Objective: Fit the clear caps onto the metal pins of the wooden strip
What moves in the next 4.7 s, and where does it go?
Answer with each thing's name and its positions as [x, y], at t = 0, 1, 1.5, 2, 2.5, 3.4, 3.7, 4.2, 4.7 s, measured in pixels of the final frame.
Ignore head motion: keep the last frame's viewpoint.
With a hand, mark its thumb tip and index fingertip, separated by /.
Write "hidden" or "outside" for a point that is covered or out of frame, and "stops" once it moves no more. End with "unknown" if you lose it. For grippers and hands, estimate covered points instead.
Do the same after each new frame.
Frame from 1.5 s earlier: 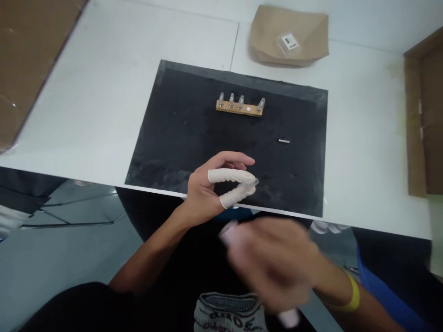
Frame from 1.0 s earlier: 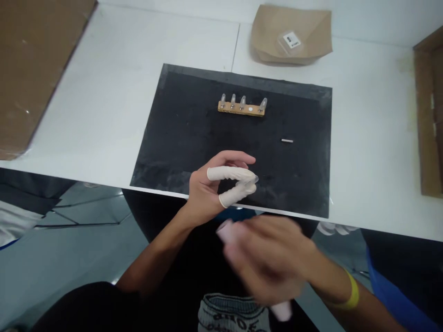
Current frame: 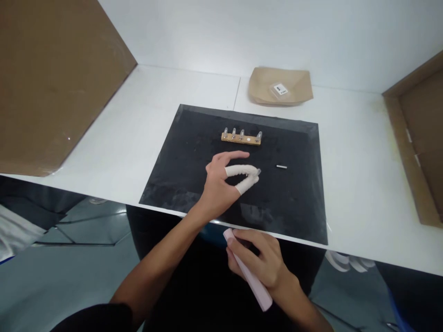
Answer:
pink stick-shaped tool: [248, 270] [236, 286] [241, 293] [246, 287] [248, 278] [250, 270] [249, 269] [250, 271] [262, 272]
clear cap on metal pin: [258, 172] [245, 166] [243, 168] [241, 160] [253, 136] stops
left hand: [255, 176]/[255, 174] [242, 169]/[241, 169] [238, 170]/[239, 170] [237, 161]/[239, 161] [250, 138]/[247, 138] [248, 137]/[247, 137] [249, 138]/[245, 137] [248, 141]/[246, 138] [252, 147]/[248, 100]
right hand: [235, 242]/[230, 242] [224, 263]/[216, 261] [228, 268]/[221, 264] [231, 265]/[225, 262] [234, 260]/[228, 255] [236, 255]/[231, 249] [236, 256]/[230, 249] [236, 257]/[231, 251] [245, 256]/[239, 249]

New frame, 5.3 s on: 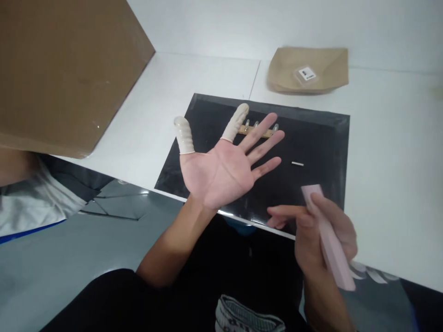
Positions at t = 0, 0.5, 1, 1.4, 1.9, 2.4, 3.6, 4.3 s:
pink stick-shaped tool: [328, 238] outside hidden hidden outside [304, 217] [240, 205] [245, 202]
left hand: [187, 110]/[261, 100] [124, 179]/[250, 137] unknown
right hand: [295, 218]/[312, 197] [245, 308]/outside unknown

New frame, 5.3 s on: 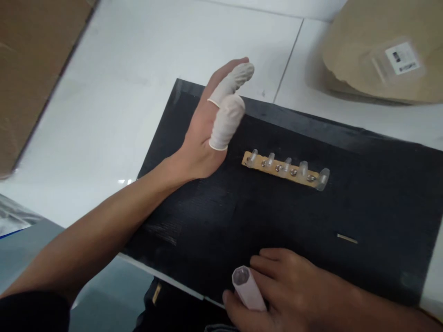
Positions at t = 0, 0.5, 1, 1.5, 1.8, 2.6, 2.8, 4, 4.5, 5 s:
pink stick-shaped tool: [255, 302] [259, 308] [259, 310] [259, 309] [257, 307] [255, 304] [254, 303] [253, 298] [251, 300] [251, 301]
clear cap on metal pin: [287, 165] [287, 165] [287, 165] [287, 165] [287, 165] [287, 165] [287, 165] [283, 173] [286, 176] [285, 167]
left hand: [236, 107]/[259, 66] [168, 134]/[152, 41] [131, 149]/[91, 88] [134, 149]/[133, 105] [190, 196]/[150, 77] [274, 168]/[275, 166] [274, 171]/[275, 168] [266, 172]/[283, 173] [271, 180]/[293, 177] [267, 165]/[270, 171]
right hand: [240, 290]/[229, 296] [239, 282]/[228, 291] [247, 285]/[229, 296] [246, 283]/[229, 294] [248, 290]/[229, 296] [243, 284]/[229, 292] stops

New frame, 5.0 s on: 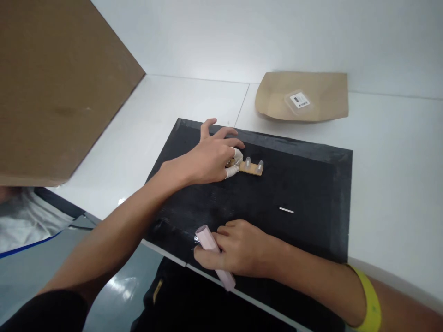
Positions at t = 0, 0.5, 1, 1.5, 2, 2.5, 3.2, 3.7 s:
pink stick-shaped tool: [215, 258] [215, 258] [215, 258] [216, 259] [215, 254] [214, 253] [247, 235] [267, 278]
clear cap on metal pin: [237, 162] [236, 161] [230, 140] [197, 185] [199, 187] [201, 185] [202, 189] [172, 221]
left hand: [229, 163]/[234, 169] [229, 162]/[234, 169] [229, 145]/[227, 150] [199, 188]/[199, 187] [199, 195]/[204, 188] [203, 190]/[205, 186] [202, 190]/[206, 189] [178, 220]/[179, 216]
right hand: [211, 245]/[202, 255] [210, 245]/[201, 253] [210, 245]/[202, 255] [209, 245]/[199, 255] [208, 243]/[198, 249] [201, 246]/[190, 231] [225, 228]/[220, 206] [235, 251]/[227, 241]

